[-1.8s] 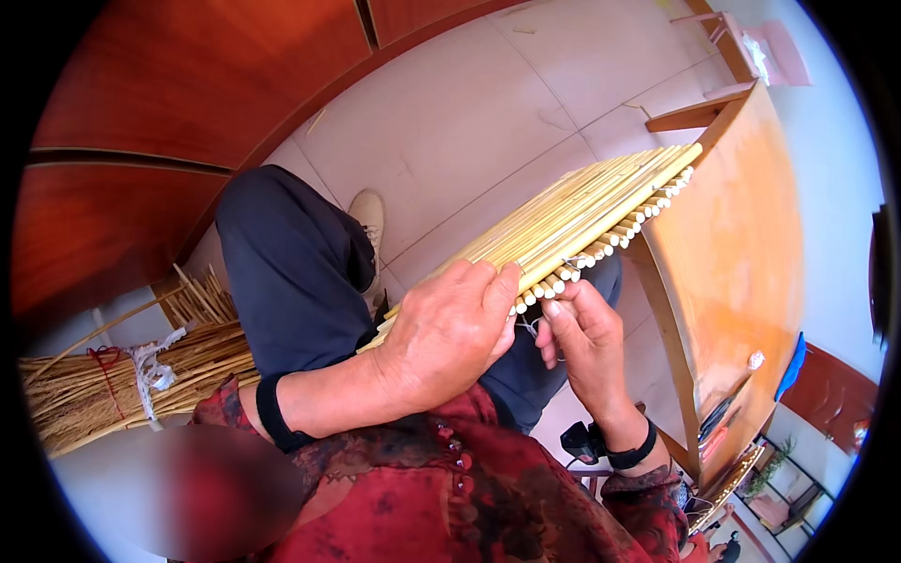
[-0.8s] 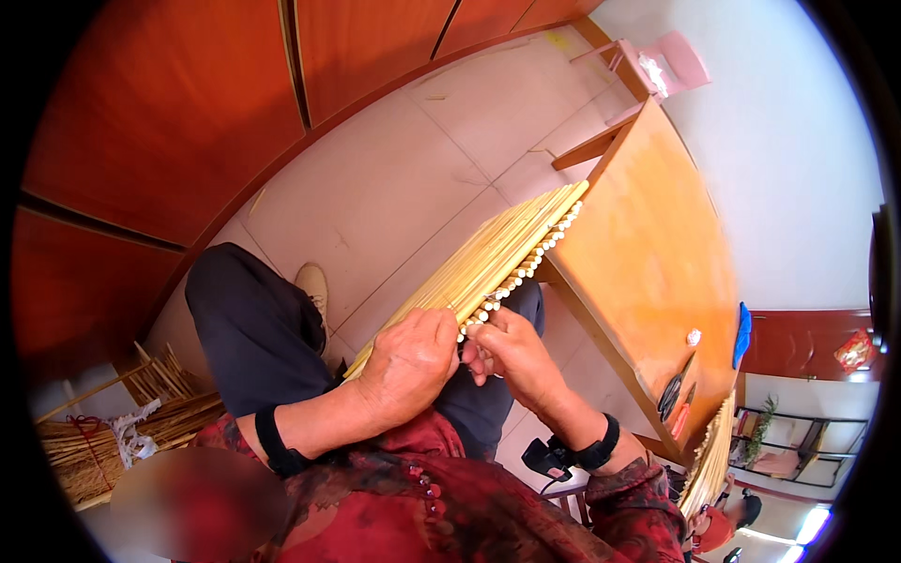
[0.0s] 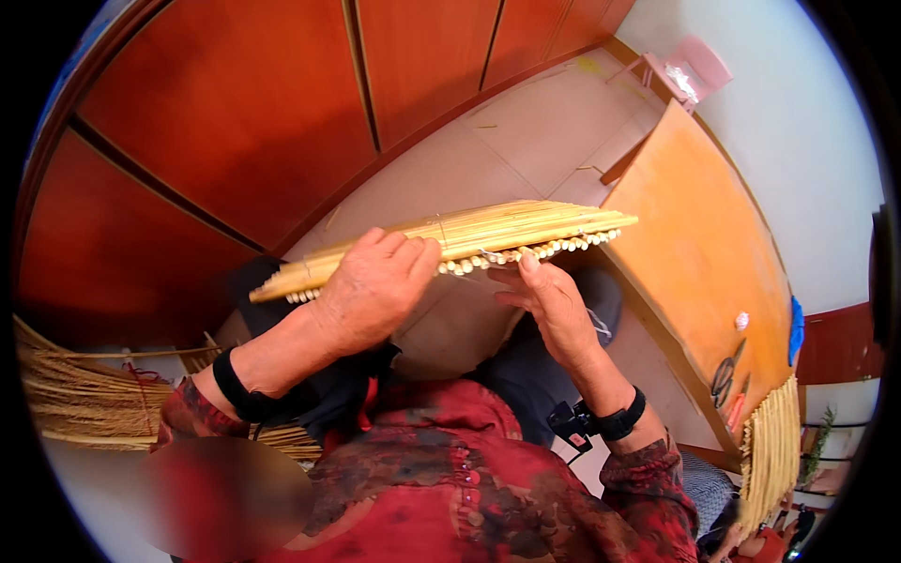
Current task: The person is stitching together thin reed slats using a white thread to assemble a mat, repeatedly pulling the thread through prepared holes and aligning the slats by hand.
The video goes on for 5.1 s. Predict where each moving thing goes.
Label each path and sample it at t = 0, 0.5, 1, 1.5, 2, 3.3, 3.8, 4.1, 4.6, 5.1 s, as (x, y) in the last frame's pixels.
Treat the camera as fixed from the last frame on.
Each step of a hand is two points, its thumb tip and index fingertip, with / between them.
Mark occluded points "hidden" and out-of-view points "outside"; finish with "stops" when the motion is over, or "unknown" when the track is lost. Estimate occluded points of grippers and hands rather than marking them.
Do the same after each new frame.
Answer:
reed mat: (458, 236) (381, 302) (383, 304) (377, 281) (389, 281) (406, 253) (403, 246) (403, 240) (387, 234) (377, 258)
left hand: (420, 281)/(431, 255) (372, 360)/(389, 339) (343, 351)/(355, 339) (327, 325)/(345, 306) (327, 312)/(348, 291) (296, 249)/(308, 248) (294, 252)/(310, 249) (300, 250)/(315, 248) (316, 258)/(322, 251) (326, 255)/(337, 259)
right hand: (524, 261)/(496, 263) (501, 388)/(472, 395) (506, 426)/(484, 413) (429, 392)/(413, 356) (417, 404)/(409, 364) (349, 400)/(328, 373) (350, 394)/(331, 370) (347, 305)/(349, 292) (326, 286)/(332, 285) (489, 267)/(455, 266)

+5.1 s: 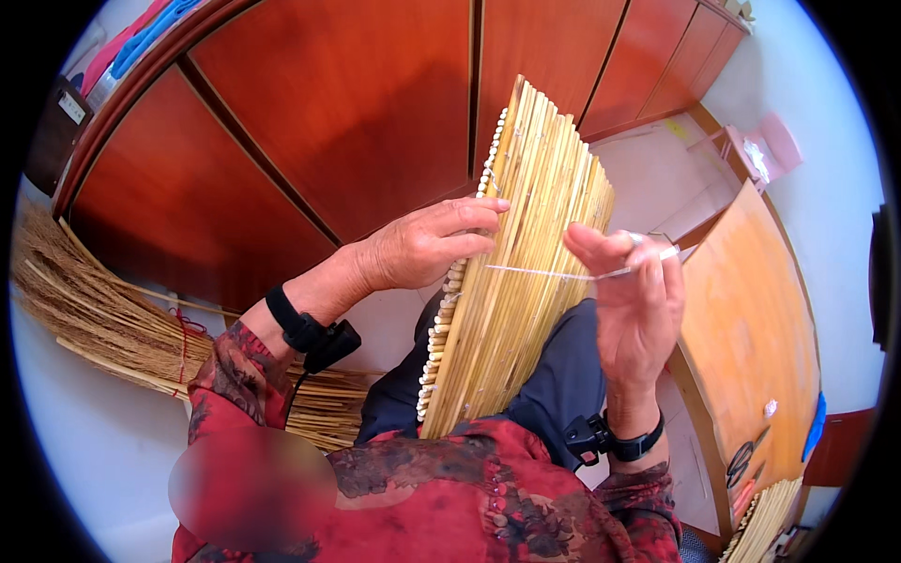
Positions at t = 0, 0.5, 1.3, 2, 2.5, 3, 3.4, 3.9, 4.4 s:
reed mat: (518, 253) (534, 267) (554, 281) (548, 287) (570, 286) (564, 281) (556, 277) (544, 284) (551, 301)
white thread: (549, 273) (676, 315) (572, 290) (678, 327) (578, 287) (618, 362) (609, 352) (601, 359) (627, 364)
metal sewing needle: (641, 266) hidden hidden hidden hidden (541, 287) (549, 287) (560, 288) (571, 288)
left hand: (469, 242)/(484, 247) (508, 249)/(523, 249) (550, 329)/(537, 267) (536, 309)/(535, 256) (533, 312)/(549, 269) (509, 313)/(523, 273) (522, 296)/(523, 266) (520, 280)/(509, 274) (532, 298)/(525, 281)
right hand: (650, 265)/(629, 261) (858, 344)/(856, 333) (588, 293)/(576, 304) (801, 409)/(797, 408) (600, 298)/(590, 289) (551, 303)/(547, 306) (575, 287)/(552, 300) (561, 281)/(537, 293) (591, 292)/(571, 308)

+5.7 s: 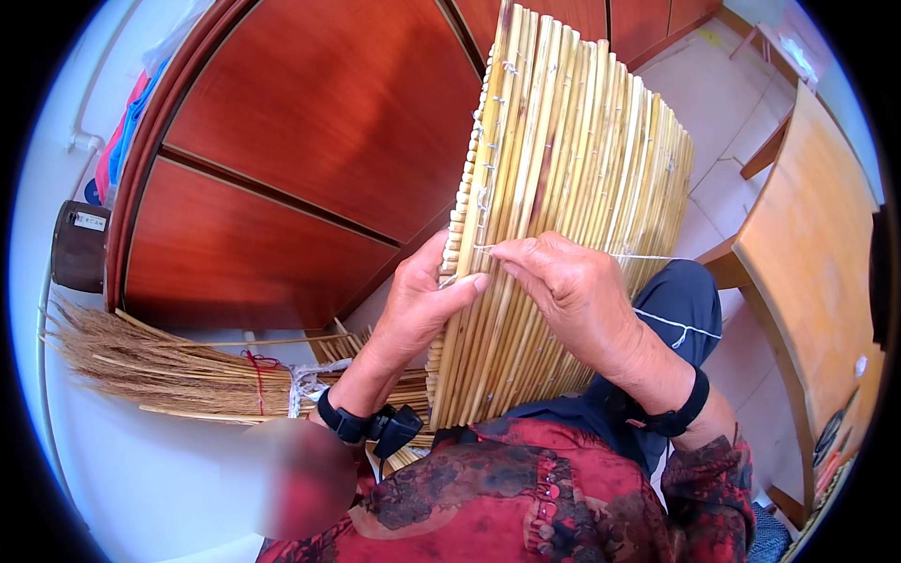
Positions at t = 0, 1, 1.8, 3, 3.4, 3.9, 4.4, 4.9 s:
reed mat: (556, 211) (549, 209) (549, 215) (584, 236) (600, 233) stops
metal sewing needle: (484, 248) (489, 238) (507, 243) (579, 278) (587, 280) (588, 283) (584, 280) (586, 273)
left hand: (487, 279)/(484, 232) (493, 272)/(490, 228) (508, 278)/(503, 228) (549, 312)/(528, 246) (558, 311)/(539, 245) (561, 314)/(545, 249) (558, 313)/(541, 248) (560, 313)/(548, 241)
right hand: (517, 269)/(506, 254) (512, 251)/(511, 243) (549, 253)/(544, 249) (628, 294)/(618, 287) (623, 301)/(621, 293) (620, 298)/(617, 290) (613, 295)/(613, 288) (611, 288)/(613, 280)

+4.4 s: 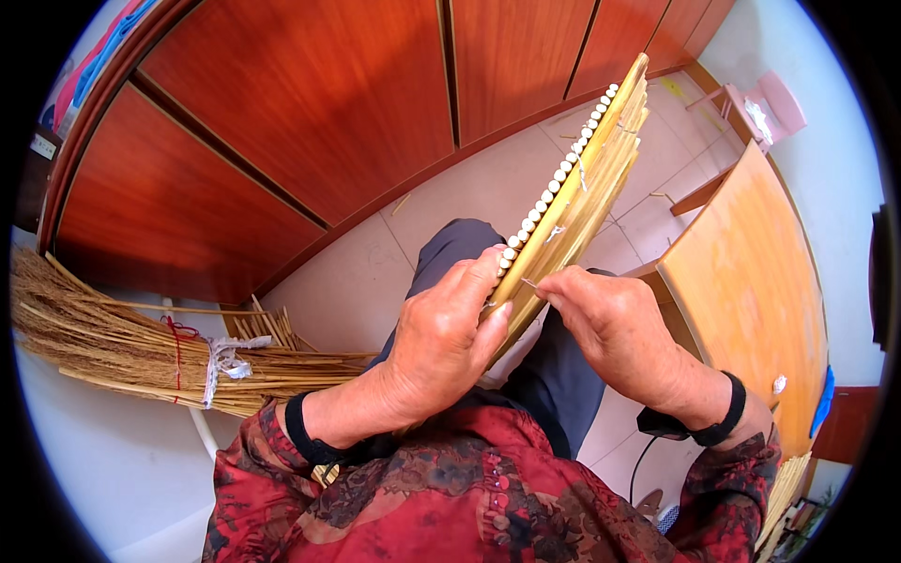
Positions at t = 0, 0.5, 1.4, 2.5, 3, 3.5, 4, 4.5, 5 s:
white thread: hidden hidden hidden (583, 332) (580, 331) (576, 331) (572, 330) (615, 335) hidden
metal sewing needle: (531, 283) (533, 277) (534, 275) (539, 261) hidden hidden hidden hidden hidden
left hand: (504, 309)/(501, 250) (505, 309)/(503, 245) (506, 306)/(504, 241) (513, 290)/(515, 235) (517, 288)/(520, 229) (516, 280)/(514, 222) (524, 284)/(524, 220) (543, 304)/(582, 257) (487, 369)/(520, 350)
right hand: (555, 298)/(555, 293) (555, 293)/(556, 286) (557, 289)/(558, 282) (553, 262)/(556, 262) (544, 259)/(548, 255) (544, 254)/(572, 179) (546, 257)/(557, 179) (705, 269)/(648, 244) (620, 315)/(607, 279)

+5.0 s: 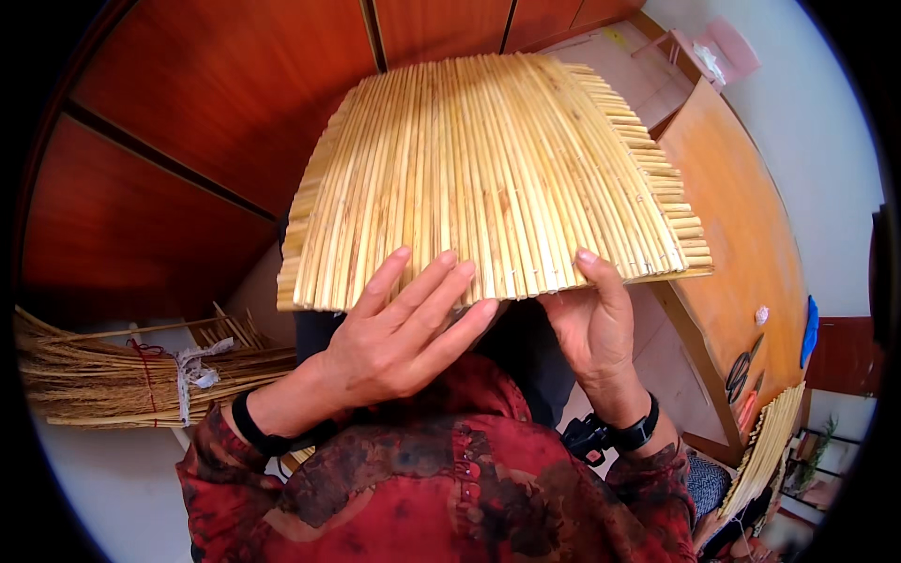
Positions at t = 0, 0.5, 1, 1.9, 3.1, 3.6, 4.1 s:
reed mat: (481, 183) (486, 180) (495, 190) (480, 184) (464, 165) (443, 164) (452, 153)
white thread: hidden hidden hidden hidden hidden (627, 170) (528, 254)
left hand: (447, 329)/(478, 303) (434, 303)/(458, 264) (433, 304)/(463, 272) (450, 293)/(490, 257) (466, 280)/(498, 252) (457, 277)/(491, 252) (470, 279)/(501, 254)
right hand: (583, 253)/(563, 218) (583, 268)/(564, 231) (577, 273)/(561, 237) (585, 263)/(559, 231) (510, 279)/(510, 277) unknown

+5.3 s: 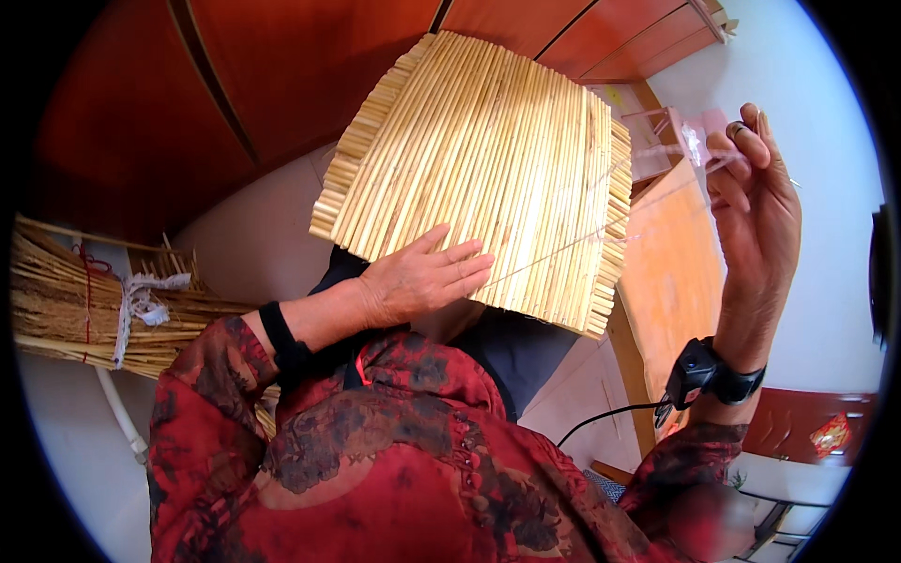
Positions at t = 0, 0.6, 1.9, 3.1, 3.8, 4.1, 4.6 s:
reed mat: (481, 176) (498, 174) (486, 191) (475, 197) (472, 196) (467, 194) (459, 196)
white thread: (612, 225) (664, 262) (499, 299) (554, 263) (524, 279) (510, 286) (486, 298)
right hand: (772, 132)/(752, 113) (832, 174)/(807, 141) (517, 302)/(508, 289) (510, 304)/(498, 296) (512, 304)/(506, 300) (504, 309)/(502, 304) (521, 301)/(515, 295)

